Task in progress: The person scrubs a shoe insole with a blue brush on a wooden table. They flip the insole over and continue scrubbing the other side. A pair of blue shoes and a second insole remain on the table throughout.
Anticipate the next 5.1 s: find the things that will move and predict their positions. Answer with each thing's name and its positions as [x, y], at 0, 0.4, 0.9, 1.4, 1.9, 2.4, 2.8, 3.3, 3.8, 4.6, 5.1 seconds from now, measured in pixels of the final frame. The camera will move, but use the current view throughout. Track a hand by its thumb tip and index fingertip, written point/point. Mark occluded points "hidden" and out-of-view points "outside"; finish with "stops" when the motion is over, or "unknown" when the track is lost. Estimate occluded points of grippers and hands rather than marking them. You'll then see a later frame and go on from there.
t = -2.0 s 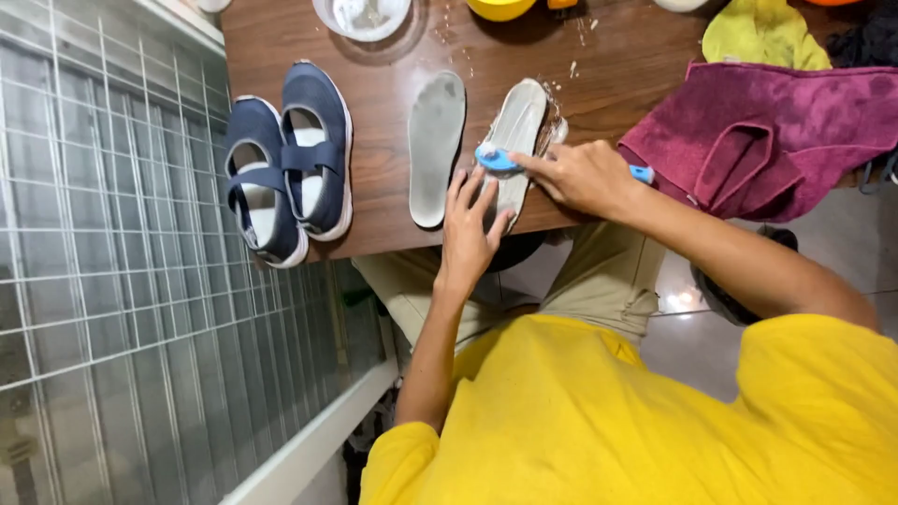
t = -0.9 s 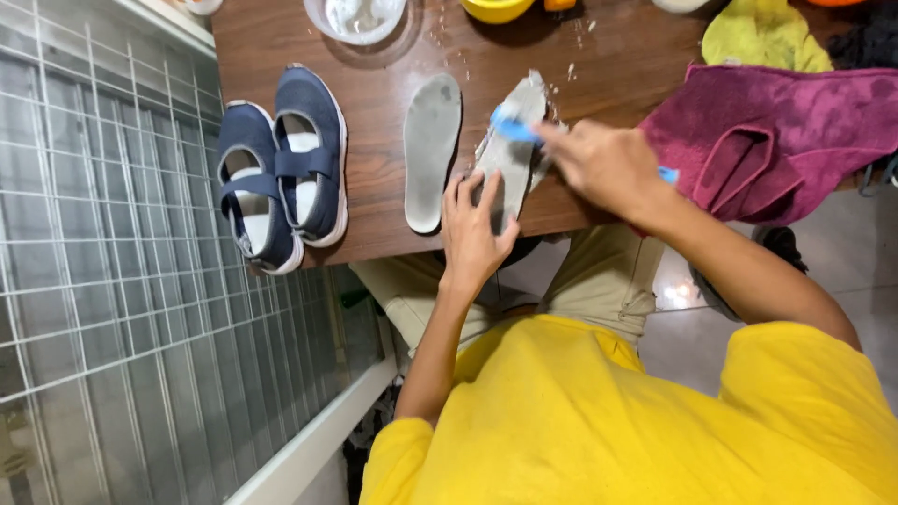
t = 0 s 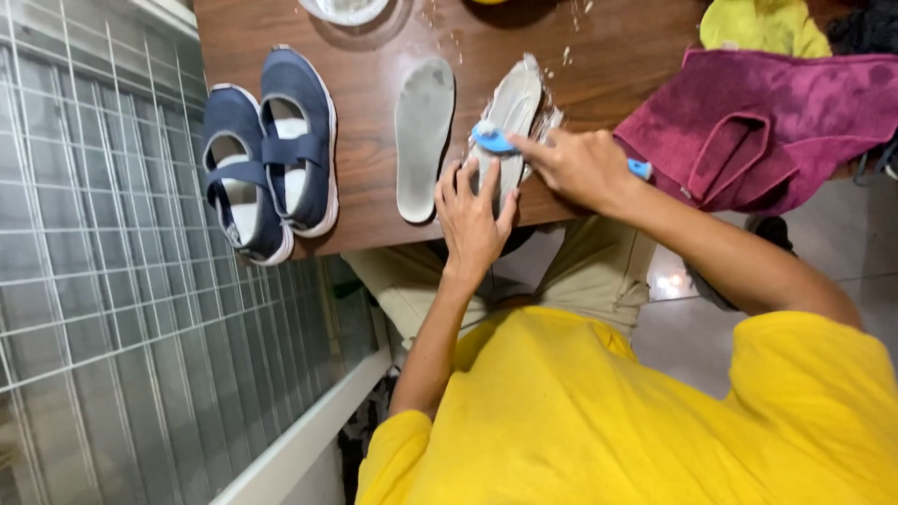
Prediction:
blue scrub brush: [557, 153] [579, 112] [589, 108] [585, 106] [574, 114] [569, 135] [586, 120] [586, 104] [586, 98] [584, 100] [575, 93]
right hand: [526, 150]/[502, 132] [544, 110]/[532, 84] [554, 107]/[544, 85] [551, 105]/[540, 86] [541, 118]/[542, 110] [540, 137]/[530, 134] [540, 116]/[564, 118] [552, 101]/[539, 75] [554, 95]/[536, 66] [552, 98]/[540, 79] [538, 108]/[549, 106]

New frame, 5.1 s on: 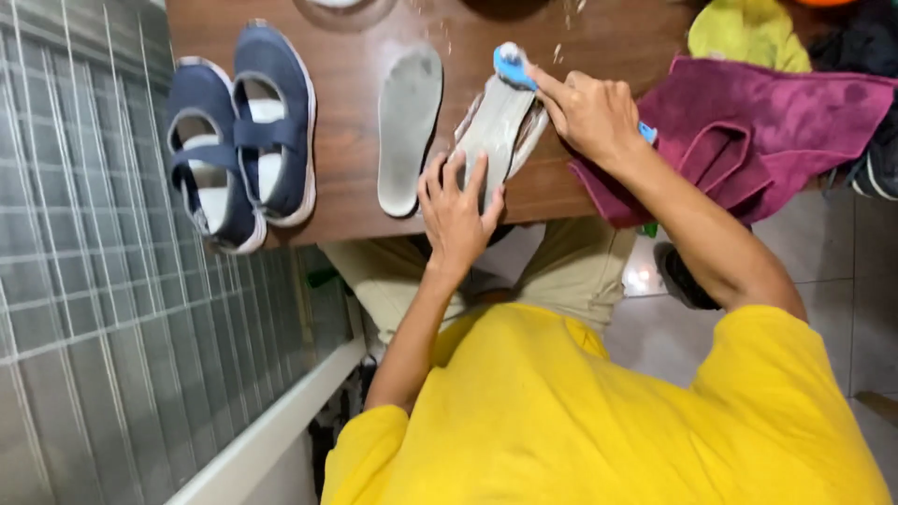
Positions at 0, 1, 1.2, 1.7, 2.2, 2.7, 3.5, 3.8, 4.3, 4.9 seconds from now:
blue scrub brush: [571, 98] [558, 165] [569, 158] [585, 156] [588, 151] [594, 147] [582, 144] [576, 154] [574, 142] [563, 176]
right hand: [534, 111]/[544, 109] [530, 166]/[513, 149] [538, 157]/[537, 150] [549, 158]/[534, 136] [552, 145]/[541, 119] [561, 144]/[540, 126] [545, 137]/[534, 106] [540, 150]/[529, 126] [548, 140]/[533, 116] [529, 170]/[538, 163]

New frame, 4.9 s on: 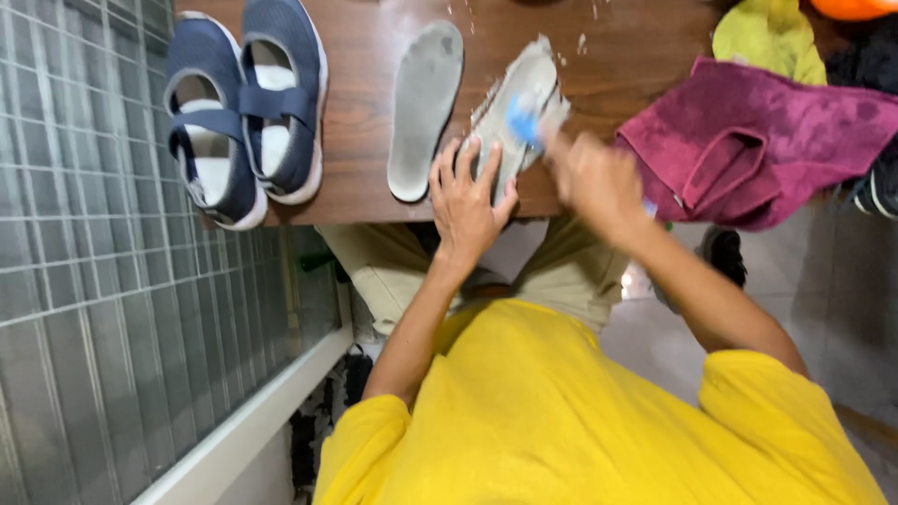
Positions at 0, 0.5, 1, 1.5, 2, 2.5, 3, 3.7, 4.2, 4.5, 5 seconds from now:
blue scrub brush: [579, 166] [588, 138] [586, 140] [581, 159] [562, 198] [573, 154] [556, 197] [565, 139] [567, 128] [560, 139] [604, 141]
right hand: [545, 157]/[554, 151] [561, 128]/[553, 100] [560, 128]/[552, 106] [553, 144]/[556, 138] [541, 186]/[534, 153] [565, 138]/[558, 95] [531, 184]/[538, 140] [551, 130]/[550, 82] [552, 124]/[555, 74] [558, 136]/[551, 76] [590, 127]/[593, 75]

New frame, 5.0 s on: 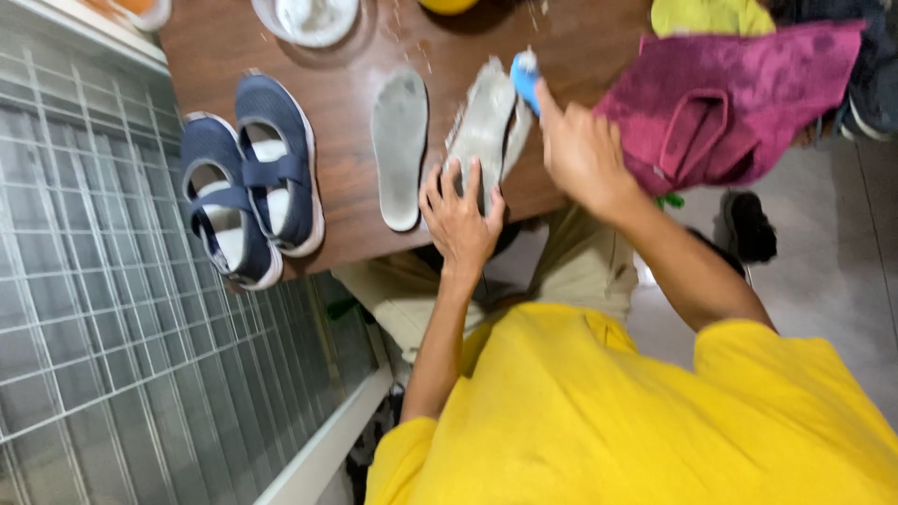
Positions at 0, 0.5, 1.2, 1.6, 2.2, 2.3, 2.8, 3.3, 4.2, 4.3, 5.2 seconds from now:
blue scrub brush: [565, 133] [531, 163] [531, 167] [535, 166] [548, 143] [539, 159] [553, 100] [537, 143] [553, 95] [545, 147] [560, 144]
right hand: [549, 125]/[540, 79] [508, 166]/[482, 143] [529, 154]/[472, 126] [509, 169]/[488, 147] [525, 128]/[485, 102] [514, 156]/[482, 135] [524, 93]/[506, 65] [506, 137]/[478, 119] [529, 85]/[509, 54] [523, 122]/[488, 103] [531, 122]/[487, 104]

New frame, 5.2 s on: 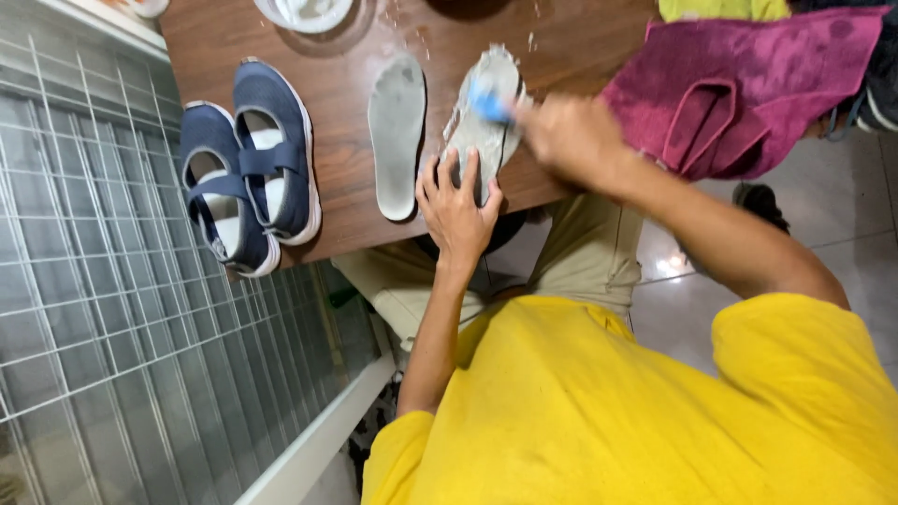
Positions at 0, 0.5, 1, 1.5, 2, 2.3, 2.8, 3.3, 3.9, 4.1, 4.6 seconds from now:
blue scrub brush: [558, 132] [551, 95] [543, 132] [566, 99] [583, 91] [623, 133] [575, 147] [560, 133] [563, 155] [557, 155] [551, 189]
soapy grey insole: [481, 128] [482, 130] [481, 130] [483, 130] [488, 128] [481, 142] [504, 111] [501, 142] [492, 140] stops
left hand: [488, 179]/[474, 151] [487, 180]/[472, 154] [487, 178]/[471, 150] [487, 178]/[473, 151] [475, 132]/[469, 113] [493, 78]/[508, 58] [448, 169]/[438, 171] [455, 201]/[453, 207] stops
right hand: [528, 109]/[484, 90] [517, 77]/[502, 50] [509, 115]/[477, 95] [536, 87]/[512, 57] [570, 77]/[567, 46] [617, 113]/[607, 103] [568, 142]/[557, 108] [542, 130]/[523, 110] [518, 147]/[525, 142] [533, 125]/[517, 103] [511, 187]/[510, 182]

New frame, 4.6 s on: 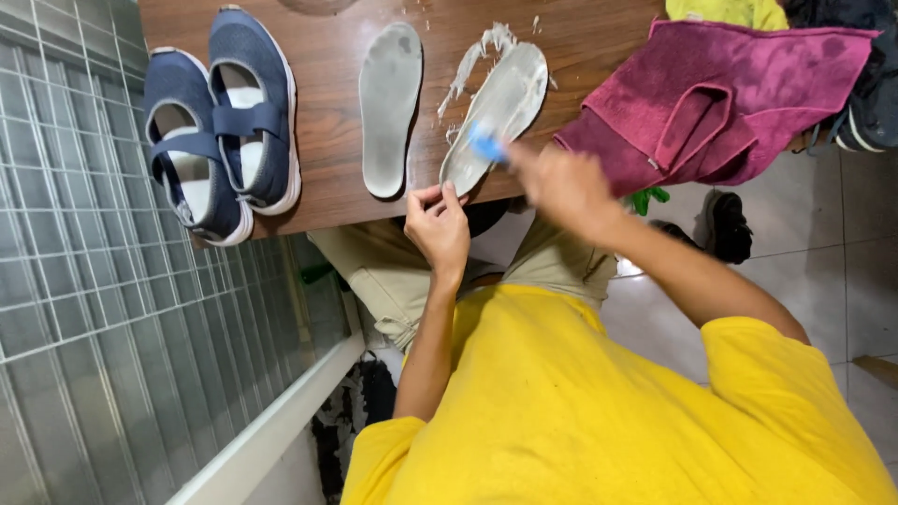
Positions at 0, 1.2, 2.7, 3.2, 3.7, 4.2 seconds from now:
blue scrub brush: [550, 178] [580, 74] [547, 94] [548, 140] [559, 128] [565, 145]
soapy grey insole: [495, 119] [483, 116] [470, 115] [471, 108] [504, 113] [554, 194]
left hand: [449, 184]/[446, 192] [439, 187]/[425, 177] [456, 196]/[467, 184] [454, 191]/[466, 181] [526, 202]/[497, 166] [476, 162]/[492, 139]
right hand: [510, 172]/[508, 167] [551, 51]/[540, 24] [519, 69]/[486, 44] [507, 138]/[499, 132] [521, 149]/[537, 102] [591, 193]/[513, 151]

